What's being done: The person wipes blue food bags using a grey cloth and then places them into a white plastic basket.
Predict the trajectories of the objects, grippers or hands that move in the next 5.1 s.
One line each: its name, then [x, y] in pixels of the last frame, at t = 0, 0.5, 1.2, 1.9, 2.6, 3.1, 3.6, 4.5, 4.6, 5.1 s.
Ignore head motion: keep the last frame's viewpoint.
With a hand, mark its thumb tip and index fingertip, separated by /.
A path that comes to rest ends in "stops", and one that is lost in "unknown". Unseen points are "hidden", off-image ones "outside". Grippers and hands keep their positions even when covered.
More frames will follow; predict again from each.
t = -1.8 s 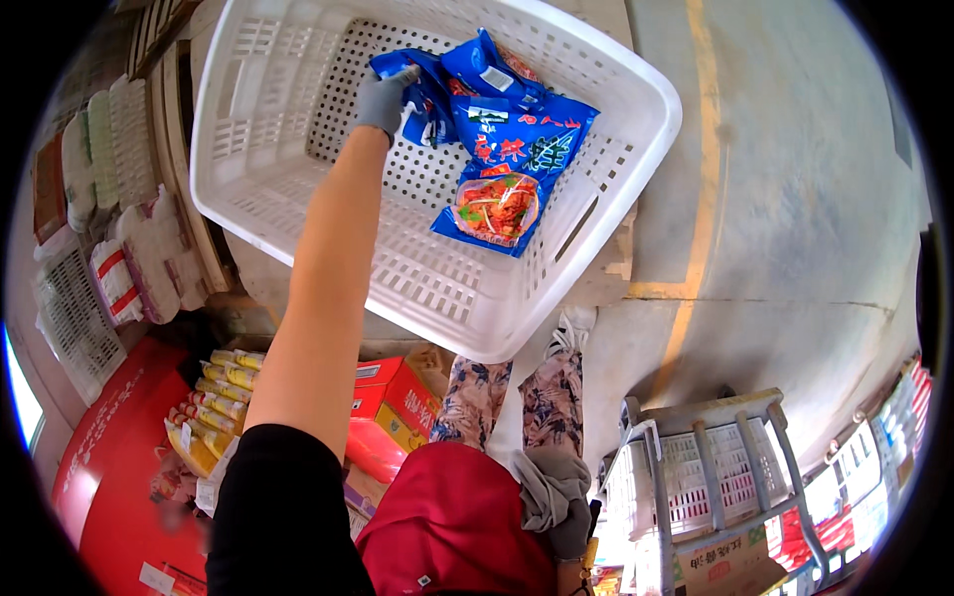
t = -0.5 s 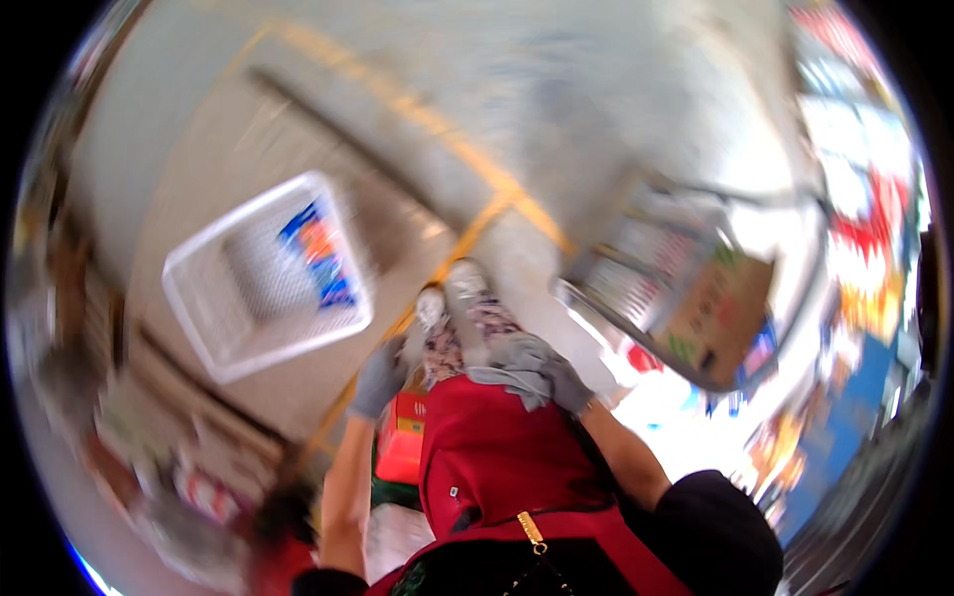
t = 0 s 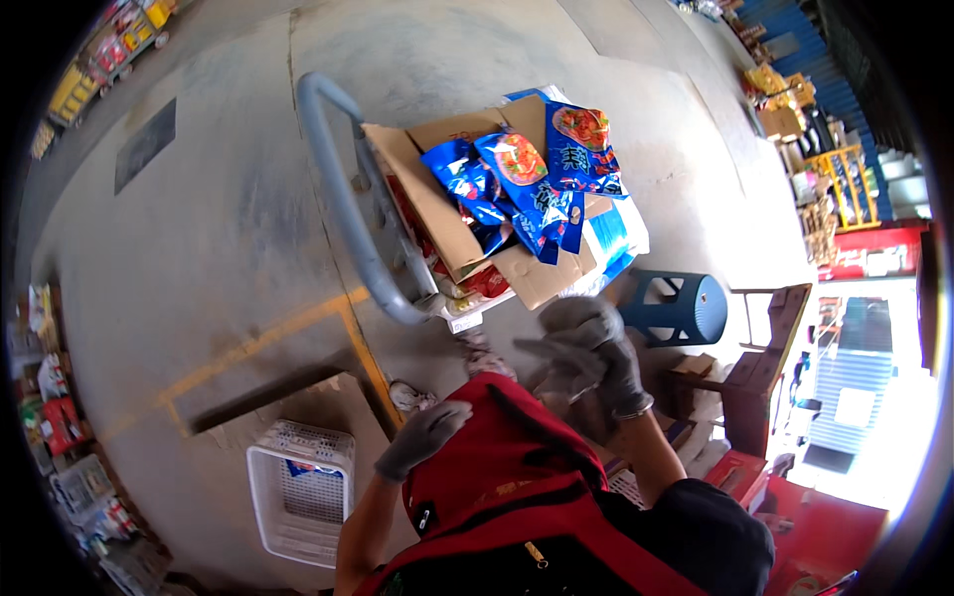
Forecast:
grey cloth: [571, 350] [508, 184] [553, 248] [479, 155] [483, 146] [494, 151] [473, 147] [543, 198] [531, 167] [537, 176]
blue food bag: [525, 182] [512, 159] [527, 159] [532, 192] [529, 202] [528, 204] [532, 209] [514, 214] [510, 220] [556, 208]
left hand: [458, 416]/[465, 406] [468, 191]/[468, 200] [491, 159]/[480, 176] [486, 218]/[486, 224] [486, 241]/[490, 243] [493, 262]/[484, 248] [498, 275]/[491, 257] [460, 219]/[460, 223] [456, 226]/[455, 226] [520, 247]/[514, 239]
right hand: [598, 339]/[579, 324] [498, 206]/[490, 171] [561, 266]/[554, 253] [483, 165]/[466, 150] [496, 170]/[477, 154] [510, 188]/[486, 177] [490, 170]/[467, 154] [549, 214]/[532, 194] [523, 200]/[508, 175] [543, 196]/[530, 189]

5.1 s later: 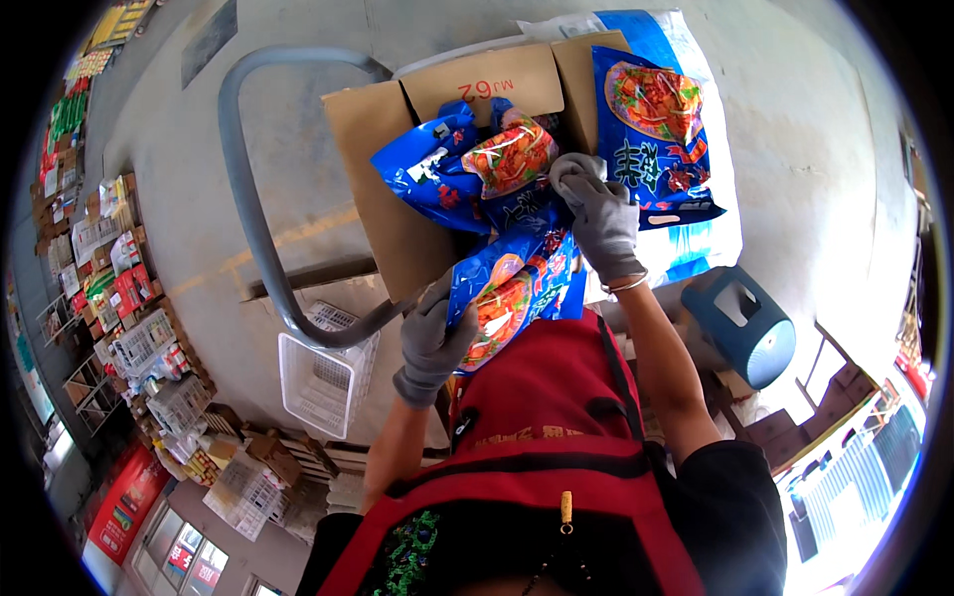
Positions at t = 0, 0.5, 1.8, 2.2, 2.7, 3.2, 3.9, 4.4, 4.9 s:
grey cloth: [575, 174] [608, 173] [501, 206] [500, 244] [647, 143] [637, 173] [455, 219] [424, 122] [565, 163]
blue food bag: [514, 295] [433, 252] [421, 212] [426, 211] [411, 173] [477, 117] [467, 141] [483, 123] [503, 165]
left hand: [475, 303]/[469, 293] [369, 263]/[365, 248] [334, 198]/[356, 191] [337, 205]/[359, 193] [321, 217]/[329, 182] [417, 162]/[428, 120] [416, 229]/[433, 226] [375, 158]/[387, 151] [443, 161]/[429, 162]
right hand: [572, 206]/[559, 191] [601, 201]/[602, 165] [486, 237]/[496, 185] [480, 281]/[497, 234] [634, 216]/[641, 153] [658, 172]/[654, 135] [457, 264]/[437, 234] [432, 170]/[407, 154] [565, 209]/[553, 180]

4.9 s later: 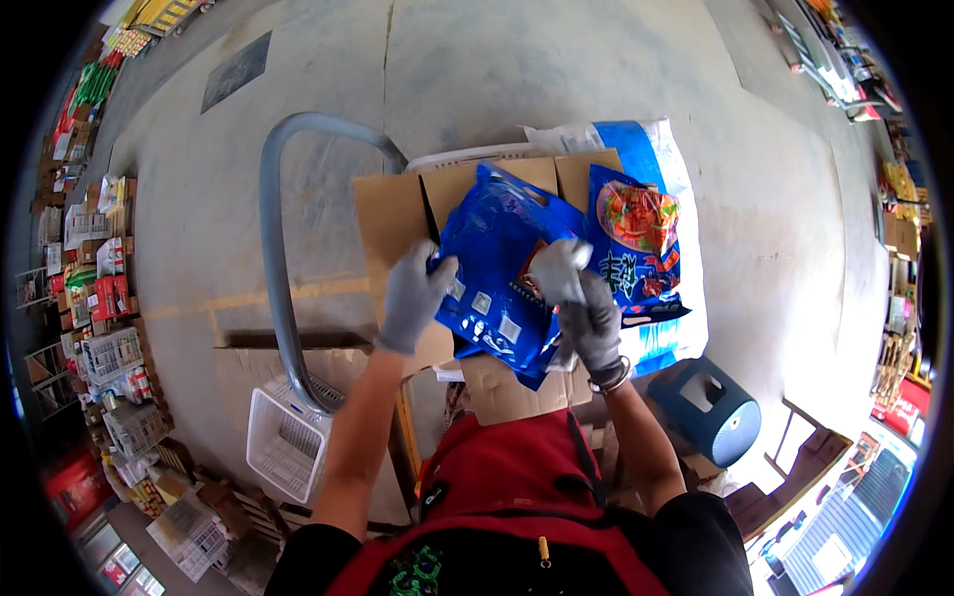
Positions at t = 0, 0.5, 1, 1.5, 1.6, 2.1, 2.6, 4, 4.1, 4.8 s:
grey cloth: [560, 273] [494, 195] [546, 205] [585, 384] [592, 387] [550, 300] [547, 314] [511, 329] [475, 374] [270, 500]
blue food bag: [507, 268] [524, 304] [532, 314] [505, 327] [499, 328] [490, 325] [499, 324] [450, 390] [389, 413] [275, 530]
left hand: [456, 258]/[442, 256] [476, 350]/[473, 353] [507, 289]/[503, 293] [469, 306]/[472, 308] [456, 309]/[460, 308] [448, 302]/[449, 301] [470, 338]/[467, 316] [425, 402]/[419, 356] [352, 456]/[352, 394] [265, 548]/[268, 521]
right hand: [556, 312]/[549, 287] [503, 210]/[476, 191] [547, 235]/[535, 217] [570, 357]/[563, 335] [573, 353]/[572, 330] [548, 320]/[545, 293] [540, 358]/[531, 328] [526, 369]/[516, 325] [490, 393]/[468, 353] [260, 504]/[255, 493]

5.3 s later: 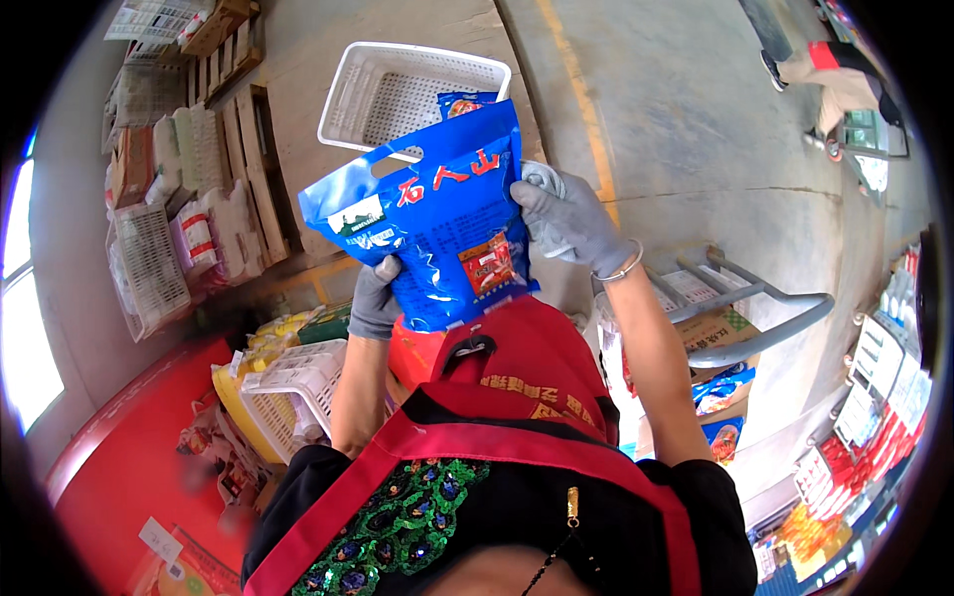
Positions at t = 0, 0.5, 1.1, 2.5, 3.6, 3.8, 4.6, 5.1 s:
grey cloth: [544, 194] [559, 181] [587, 304] [656, 429] [659, 455] [656, 434] [685, 467] [721, 440]
blue food bag: [440, 221] [451, 206] [397, 154] hidden hidden hidden hidden hidden
blue food bag: [718, 440] [718, 440] [718, 440] [718, 440] [691, 438] [692, 441] [692, 446] [693, 453]
left hand: [391, 256]/[410, 216] [385, 210]/[424, 197] [399, 152]/[391, 149] [654, 430]/[655, 418] [671, 425]/[663, 416] [673, 423]/[666, 418] [709, 423]/[709, 416] [712, 431]/[705, 420]
right hand: [527, 191]/[512, 188] [570, 143]/[554, 137] [579, 296]/[592, 282] [635, 448]/[654, 437] [648, 460]/[660, 456] [641, 443]/[655, 437] [670, 471]/[684, 468] [703, 445]/[715, 449]

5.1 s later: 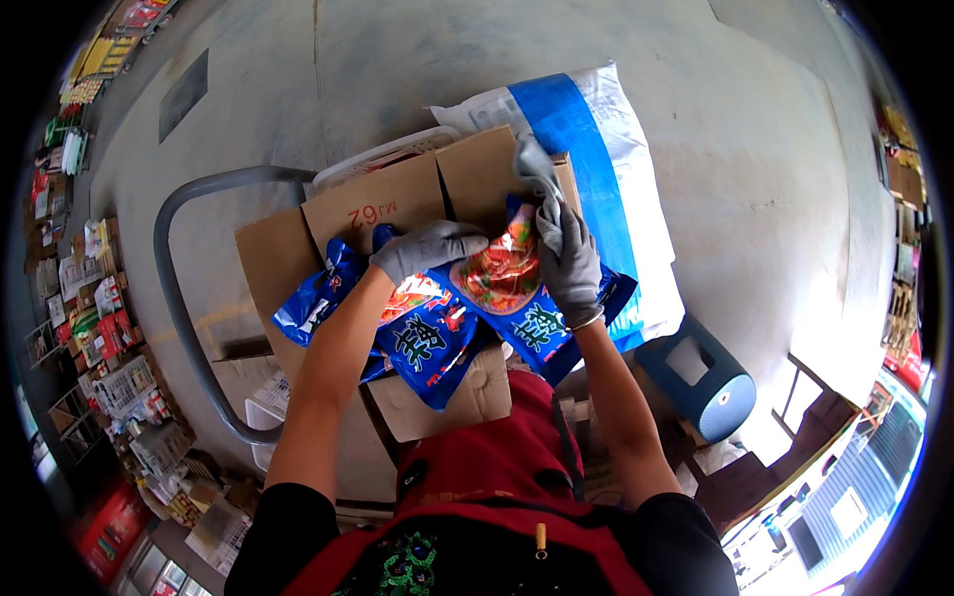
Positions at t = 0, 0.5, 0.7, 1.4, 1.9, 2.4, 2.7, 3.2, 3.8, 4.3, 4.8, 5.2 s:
grey cloth: [541, 186] [564, 229] [542, 208] [493, 204] [433, 232] [432, 250] [538, 348] [430, 244] [548, 169] [580, 227] [704, 261] [619, 279]
blue food bag: [529, 291] [533, 301] [527, 280] [534, 274] [541, 261] [541, 260] [534, 258] [543, 264] [521, 265] [519, 283] [540, 278] [517, 218]
left hand: [488, 246]/[488, 242] [477, 262]/[482, 276] [459, 241]/[467, 245] [447, 255]/[455, 265] [430, 250]/[438, 252] [424, 251]/[437, 246] [426, 250]/[435, 250] [415, 252]/[428, 250] [532, 161]/[523, 165] [471, 207]/[472, 201] [413, 236]/[435, 239] [455, 285]/[457, 283]
right hand: [542, 240]/[559, 200] [554, 252]/[579, 214] [545, 243]/[562, 208] [503, 232]/[500, 204] [468, 253]/[452, 230] [463, 297]/[446, 269] [548, 371]/[542, 352] [453, 300]/[438, 271] [545, 231]/[557, 190] [590, 255]/[601, 233] [684, 291]/[703, 257] [599, 282]/[616, 256]

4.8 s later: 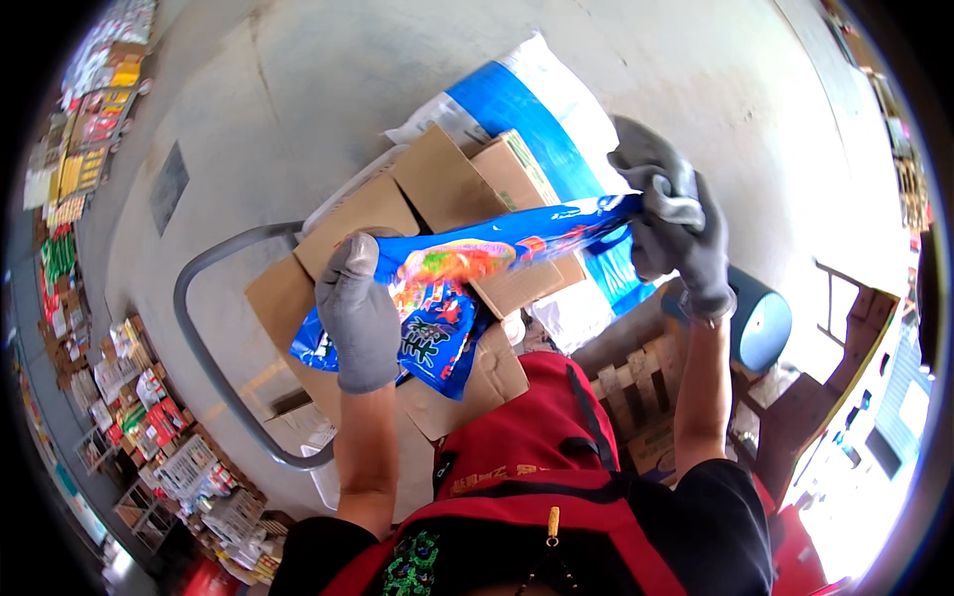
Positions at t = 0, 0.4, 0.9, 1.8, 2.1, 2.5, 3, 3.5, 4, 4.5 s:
grey cloth: [653, 179] [591, 228] [528, 140] [399, 188] [544, 128] [596, 226] [538, 368] [412, 493] [394, 453] [378, 487]
blue food bag: [492, 246] [478, 204] [471, 225] [482, 221] [485, 219] [473, 218] [417, 312] [296, 595] [326, 512] [300, 484]
left hand: [363, 242]/[386, 240] [442, 280]/[444, 278] [458, 306]/[453, 300] [466, 314]/[464, 296] [458, 304]/[459, 283] [428, 219]/[426, 216] [401, 320]/[415, 283] outside/[316, 583] [343, 507]/[340, 502] [381, 470]/[384, 462]
right hand: [643, 215]/[653, 176] [574, 237]/[580, 208] [535, 179]/[528, 142] [443, 193]/[419, 178] [560, 157]/[551, 137] [594, 230]/[595, 208] [516, 361]/[508, 331] [424, 484]/[402, 482] [395, 456]/[385, 443] [381, 493]/[376, 478]

